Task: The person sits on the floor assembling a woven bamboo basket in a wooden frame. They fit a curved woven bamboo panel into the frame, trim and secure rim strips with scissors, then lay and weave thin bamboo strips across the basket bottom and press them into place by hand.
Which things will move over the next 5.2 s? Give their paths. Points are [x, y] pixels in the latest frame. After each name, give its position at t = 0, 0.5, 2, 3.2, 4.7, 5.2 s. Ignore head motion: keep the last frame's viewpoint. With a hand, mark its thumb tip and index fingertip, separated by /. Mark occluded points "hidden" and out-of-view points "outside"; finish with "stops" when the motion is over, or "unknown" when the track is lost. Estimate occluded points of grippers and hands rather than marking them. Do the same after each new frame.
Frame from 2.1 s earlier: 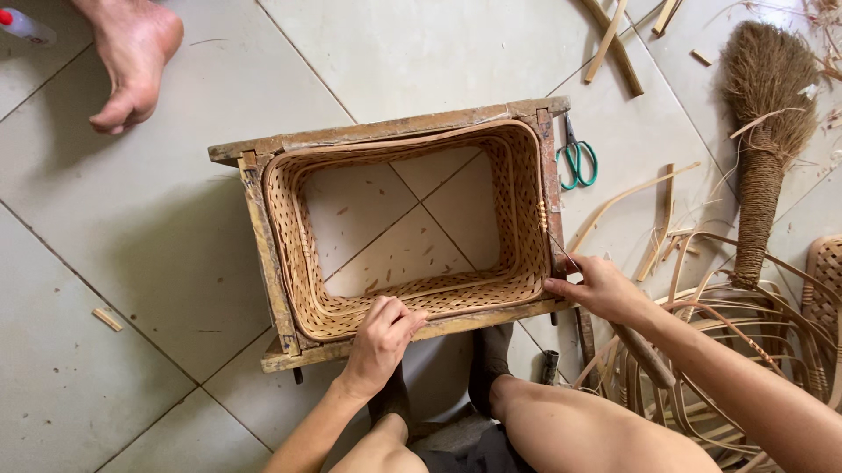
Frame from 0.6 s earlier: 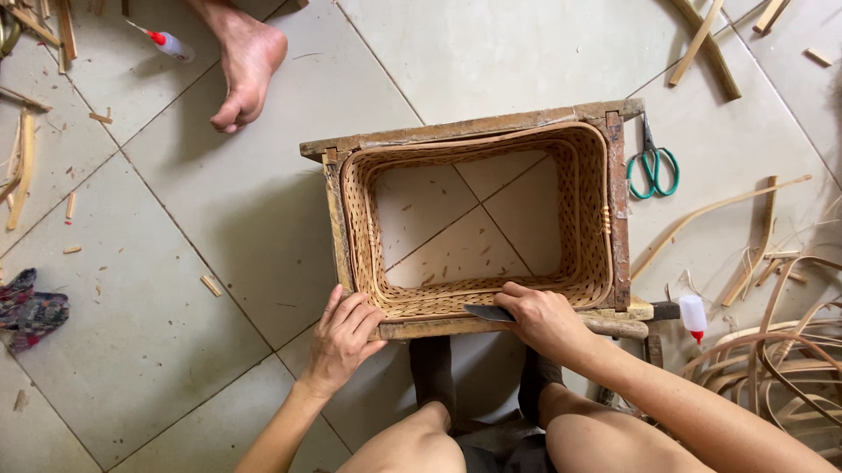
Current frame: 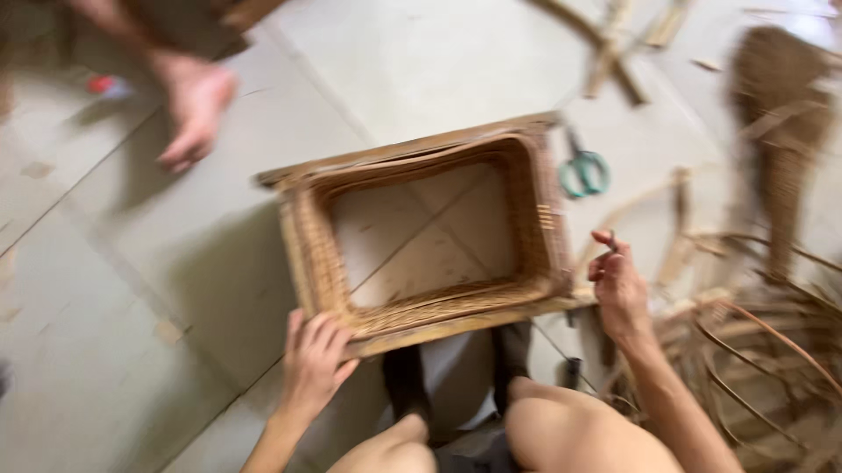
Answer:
dark-bladed knife: [608, 289] [580, 371] stops
reddish bamboo rim hoop: [750, 368] [750, 368] outside [668, 423] stops
pale bamboo rim hoop: [796, 415] [796, 415] [796, 415] [811, 406] outside [525, 146]
left hand: [354, 366]/[348, 333] [407, 358]/[414, 340] [430, 357]/[437, 345] [395, 349]/[403, 339] [489, 321]/[505, 293] [424, 286]/[440, 273]
right hand: [613, 254]/[596, 240] [581, 358]/[585, 349] outside [708, 376]/[721, 355] outside [608, 226]/[612, 202]

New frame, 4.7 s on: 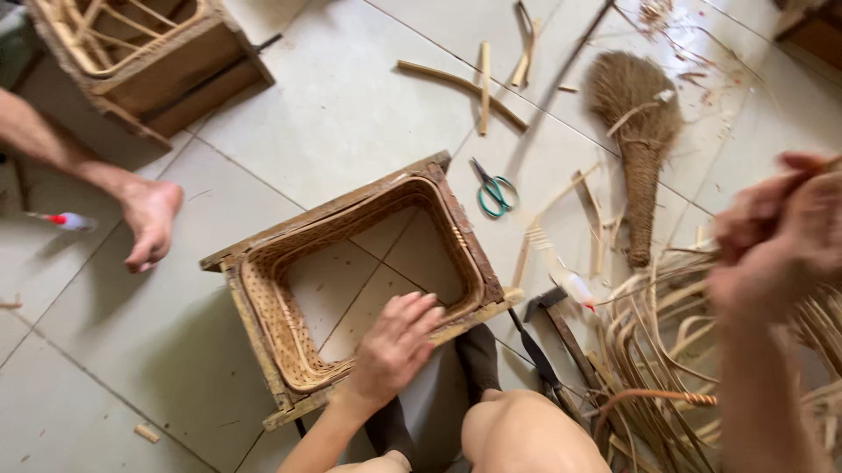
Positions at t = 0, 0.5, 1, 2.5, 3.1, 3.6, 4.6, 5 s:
pale bamboo rim hoop: [645, 171] [417, 182] [404, 250] [385, 258] [371, 254] [370, 272] [377, 296] [373, 286]
left hand: [432, 341]/[437, 311] [375, 325]/[387, 310] [332, 368]/[332, 352] [350, 395]/[323, 376] [353, 404]/[323, 387] [354, 401]/[324, 390] [356, 424]/[328, 409] [354, 409]/[325, 396]
right hand: [811, 208]/[769, 206] [507, 233]/[508, 213] [432, 341]/[390, 329] [395, 350]/[376, 345] [442, 183]/[452, 183] [460, 206]/[461, 204] [518, 342]/[491, 313] [504, 307]/[487, 310]

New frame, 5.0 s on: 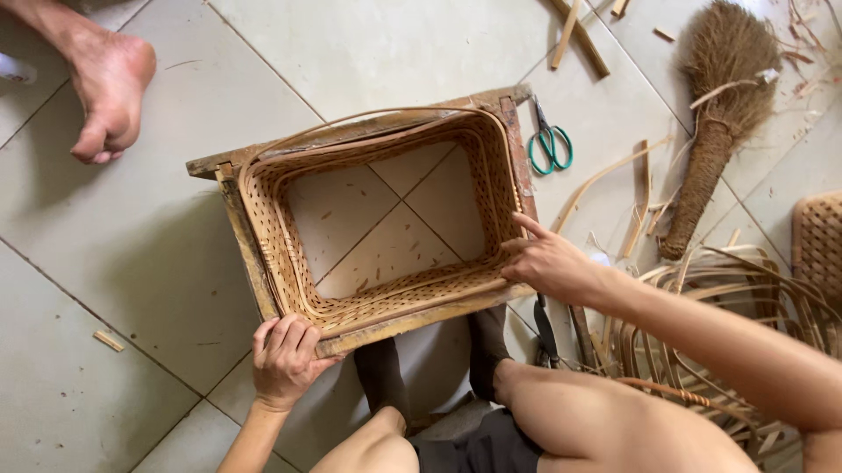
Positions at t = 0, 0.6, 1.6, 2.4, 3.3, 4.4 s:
pale bamboo rim hoop: [382, 221] [383, 208] [391, 197] [397, 215] [403, 231] [394, 228]
left hand: [346, 349]/[315, 331] [351, 330]/[317, 315] [377, 313]/[337, 301] [377, 340]/[340, 323] [278, 232]/[251, 241] [421, 148]/[423, 152]
right hand: [523, 273]/[503, 271] [519, 287]/[499, 261] [505, 268]/[518, 245] [356, 134]/[332, 113] [364, 197]/[364, 191] [507, 187]/[527, 163]

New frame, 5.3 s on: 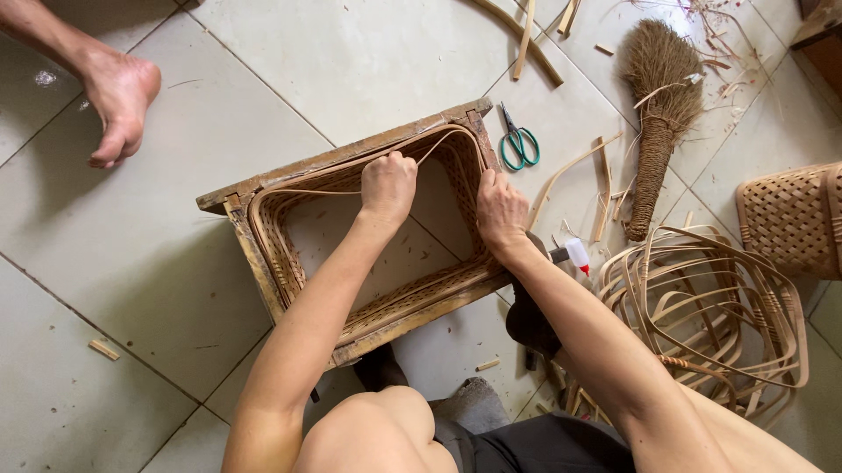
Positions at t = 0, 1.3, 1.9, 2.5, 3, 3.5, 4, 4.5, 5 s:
pale bamboo rim hoop: [371, 234] [380, 237] [382, 248] [382, 249] [382, 251] [385, 249] [381, 246] [374, 252] [373, 260]
left hand: [400, 169]/[403, 171] [393, 187]/[370, 140] [406, 195]/[362, 159] [404, 196]/[363, 164] [401, 189]/[364, 168] [295, 347]/[287, 350] [311, 370]/[317, 353] [383, 188]/[350, 153] [389, 198]/[346, 181]
right hand: [496, 192]/[492, 185] [513, 279]/[497, 261] [403, 349]/[408, 332] [387, 331]/[399, 315] [389, 335]/[400, 321] [389, 335]/[397, 323] [394, 323]/[395, 316] [444, 327]/[443, 309] [391, 343]/[400, 332]

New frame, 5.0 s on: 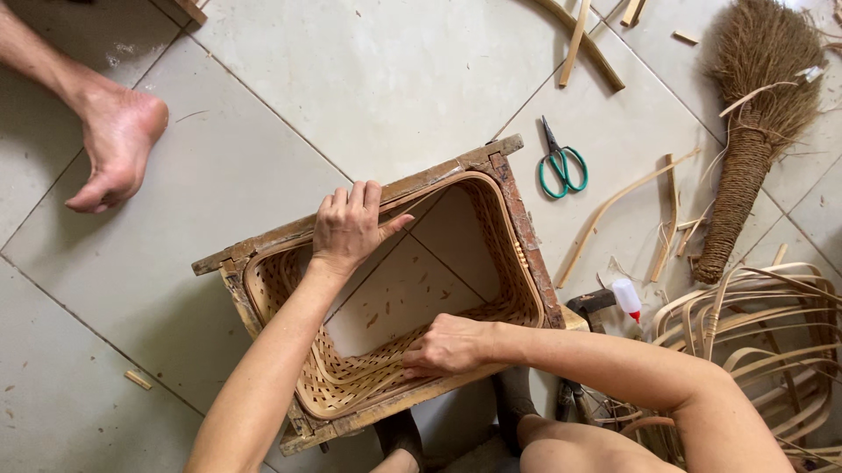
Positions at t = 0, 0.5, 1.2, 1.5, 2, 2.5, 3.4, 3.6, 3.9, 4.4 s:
wooden frame with woven basket: [388, 292] [388, 292] [352, 255] [322, 199] [337, 188] [393, 241] [392, 301] stops
pale bamboo rim hoop: [392, 293] [380, 295] [344, 250] [319, 188] [335, 177] [393, 233] [393, 300] stops
long thin pale bamboo strip: [613, 200] [613, 200] [613, 200] [610, 192] [724, 223] [641, 46] [425, 297] [412, 298] [391, 285] [365, 271]
left hand: [413, 218]/[367, 198] [402, 250]/[371, 204] [372, 361]/[385, 311] [312, 292]/[341, 232] [473, 255]/[427, 215] [498, 332]/[474, 298] [515, 286]/[512, 265] [516, 283]/[512, 262] [512, 279]/[499, 250] [479, 260]/[479, 258]
right hand: [412, 378]/[423, 363] [472, 328]/[459, 305] [574, 257]/[553, 238] [552, 256]/[544, 247] [695, 209]/[715, 186] [616, 72]/[618, 65] [351, 185]/[369, 175] [343, 176]/[362, 173] [332, 173]/[366, 169] [310, 185]/[334, 184]

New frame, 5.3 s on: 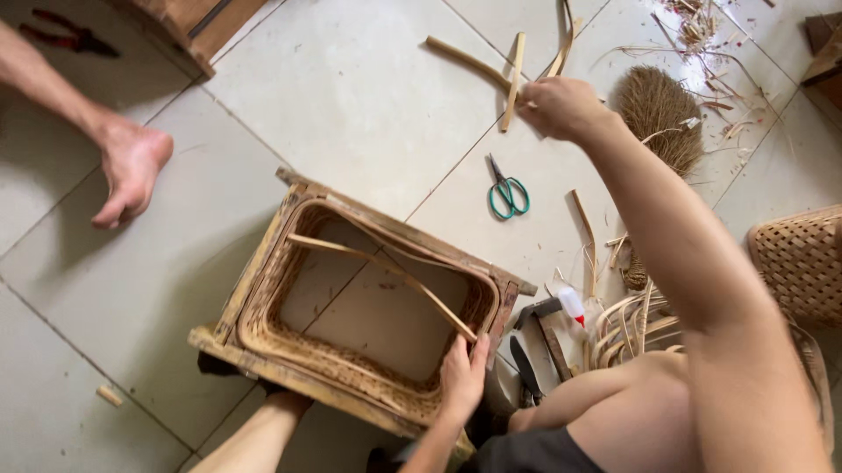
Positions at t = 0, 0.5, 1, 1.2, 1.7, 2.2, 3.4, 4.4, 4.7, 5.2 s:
wooden frame with woven basket: [368, 315] [368, 315] [368, 315] [368, 315] [368, 315] [368, 315] [368, 315] [333, 207] [350, 208] [330, 221]
pale bamboo rim hoop: [371, 313] [371, 313] [371, 313] [371, 313] [371, 313] [371, 313] [371, 313] [330, 200] [350, 201] [333, 215]
long thin pale bamboo strip: [388, 267] [395, 274] [387, 262] [398, 289] stops
wide curved bamboo strip: [484, 70] [489, 84] [559, 141] [584, 88] [350, 299] [357, 298] [376, 284] [350, 209] stops
left hand: [482, 335]/[471, 331] [463, 376]/[463, 369] [476, 337]/[474, 337] [431, 313]/[426, 303] [441, 333]/[436, 318] [447, 338]/[443, 318] [421, 275]/[406, 278] outside [368, 297]/[373, 234] [347, 317]/[341, 281]
right hand: [516, 112]/[523, 106] [522, 149]/[528, 127] [627, 134]/[630, 125] [564, 87]/[566, 75] [289, 271]/[308, 259] [299, 268]/[319, 263] [400, 295]/[400, 274] [438, 252]/[428, 217] [556, 240]/[545, 207] [540, 341]/[555, 333]

